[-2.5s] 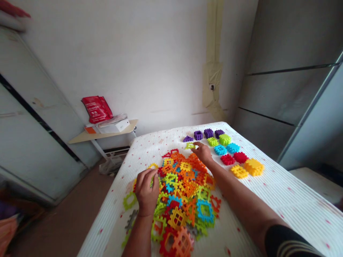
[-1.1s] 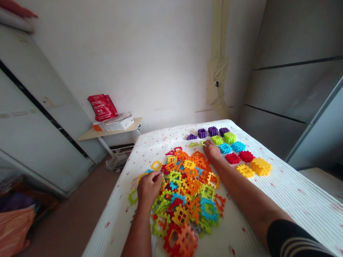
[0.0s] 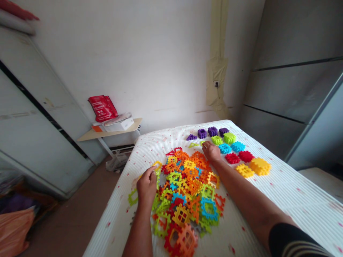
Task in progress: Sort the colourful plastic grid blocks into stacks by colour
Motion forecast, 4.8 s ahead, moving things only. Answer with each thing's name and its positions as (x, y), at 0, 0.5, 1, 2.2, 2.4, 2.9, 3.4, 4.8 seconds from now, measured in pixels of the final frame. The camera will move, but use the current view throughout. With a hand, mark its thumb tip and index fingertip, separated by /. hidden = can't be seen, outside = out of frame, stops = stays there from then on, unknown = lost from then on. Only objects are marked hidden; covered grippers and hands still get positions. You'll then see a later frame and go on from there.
lime green triangle block: (158, 173) (161, 170) (161, 172) (193, 144) stops
left hand: (154, 173)/(157, 168) (158, 172)/(156, 167) (161, 174)/(158, 172) (159, 172)/(155, 168) (159, 172)/(156, 168) (158, 172)/(156, 168) (150, 176)/(151, 174) (170, 174)/(155, 159)
right hand: (204, 146)/(202, 146) (182, 156)/(177, 156) (170, 173)/(169, 173) (199, 144)/(196, 143) (199, 145)/(196, 144) (199, 144)/(197, 144) (196, 144)/(192, 143) (169, 165)/(168, 164)

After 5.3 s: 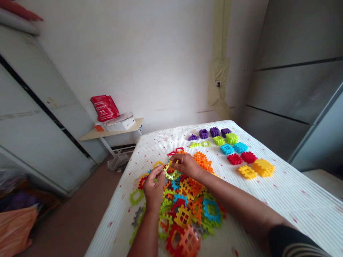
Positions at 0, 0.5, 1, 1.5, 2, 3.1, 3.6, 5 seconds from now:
lime green square frame block: (171, 171) (166, 168) (166, 171) (165, 169) (202, 141) (206, 143) (204, 144) hidden
lime green square frame block: (176, 177) (176, 177) (176, 177) (176, 177) (176, 177) (176, 177) (172, 172) (191, 140)
left hand: (164, 172)/(163, 166) (162, 172)/(157, 166) (158, 170)/(157, 170) (158, 170)/(156, 170) (156, 170)/(156, 169) (162, 173)/(162, 171) (169, 176)/(170, 173) (156, 170)/(152, 165)
right hand: (173, 166)/(171, 163) (169, 174)/(166, 162) (172, 172)/(164, 164) (167, 177)/(165, 166) (201, 144)/(205, 141) (205, 146)/(208, 143) (201, 144)/(203, 141) (190, 145)/(193, 140)

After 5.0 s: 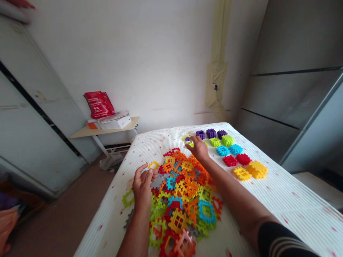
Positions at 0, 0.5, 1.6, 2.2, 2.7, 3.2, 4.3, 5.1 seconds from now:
lime green square frame block: (188, 140) (202, 143) stops
blue four-pane grid block: hidden (147, 173) (147, 173) (147, 173) (148, 175) (149, 174) (153, 167) (153, 167)
right hand: (187, 145)/(189, 140) (201, 145)/(204, 143) (200, 145)/(203, 143) (196, 143)/(198, 143) (188, 147)/(189, 147) (186, 147)/(187, 146) (159, 177)/(156, 163) (157, 174)/(158, 163)

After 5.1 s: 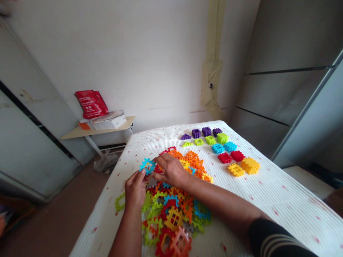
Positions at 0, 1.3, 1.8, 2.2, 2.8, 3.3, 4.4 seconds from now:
blue four-pane grid block: (148, 166) (217, 146) stops
blue four-pane grid block: (167, 181) (167, 181) (167, 181) (167, 181) (167, 181) (166, 180) (162, 174)
left hand: (146, 170)/(147, 172) (149, 171)/(152, 170) (148, 172)/(151, 170) (149, 171)/(151, 170) (157, 175)/(158, 174) (166, 185)/(167, 177) (158, 173)/(154, 175)
right hand: (153, 173)/(153, 163) (218, 149)/(222, 147) (217, 150)/(221, 146) (217, 149)/(222, 147) (211, 146)/(213, 140) (194, 158)/(193, 160) (166, 184)/(164, 169)

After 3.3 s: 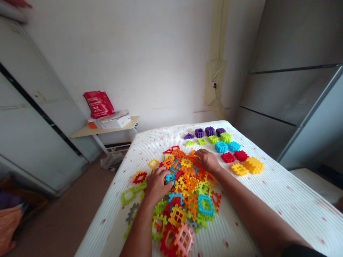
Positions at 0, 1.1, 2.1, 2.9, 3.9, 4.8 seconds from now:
blue four-pane grid block: (170, 178) (166, 171) (221, 144) stops
left hand: (170, 182)/(171, 175) (162, 170)/(159, 172) (161, 170)/(160, 168) (161, 170)/(161, 168) (164, 172)/(164, 170) (165, 173)/(166, 169)
right hand: (197, 157)/(196, 158) (170, 180)/(168, 167) (220, 146)/(224, 145) (220, 146)/(223, 145) (204, 148)/(203, 149) (178, 177)/(175, 165)

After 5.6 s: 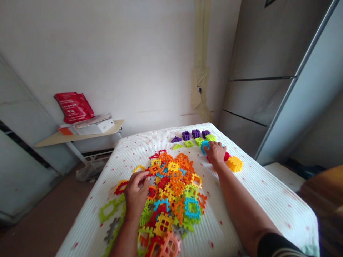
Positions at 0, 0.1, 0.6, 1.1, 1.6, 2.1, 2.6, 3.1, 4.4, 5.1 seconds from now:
blue square frame block: hidden hidden hidden (162, 170) (162, 170) (162, 170) (160, 174) (156, 170) (195, 153) (194, 152)
left hand: (148, 178)/(148, 174) (148, 178)/(148, 173) (148, 178)/(148, 174) (160, 182)/(163, 176) (159, 183)/(162, 174) (161, 183)/(160, 178) (158, 180)/(158, 180) (151, 174)/(151, 174) (156, 179)/(157, 178) (154, 180)/(157, 178)
right hand: (206, 146)/(209, 145) (206, 146)/(209, 146) (205, 147)/(208, 146) (195, 148)/(195, 146) (187, 154)/(186, 154) (186, 156)/(185, 156) (185, 156)/(185, 158) (173, 167)/(171, 163) (195, 156)/(196, 155) (185, 162)/(184, 163)

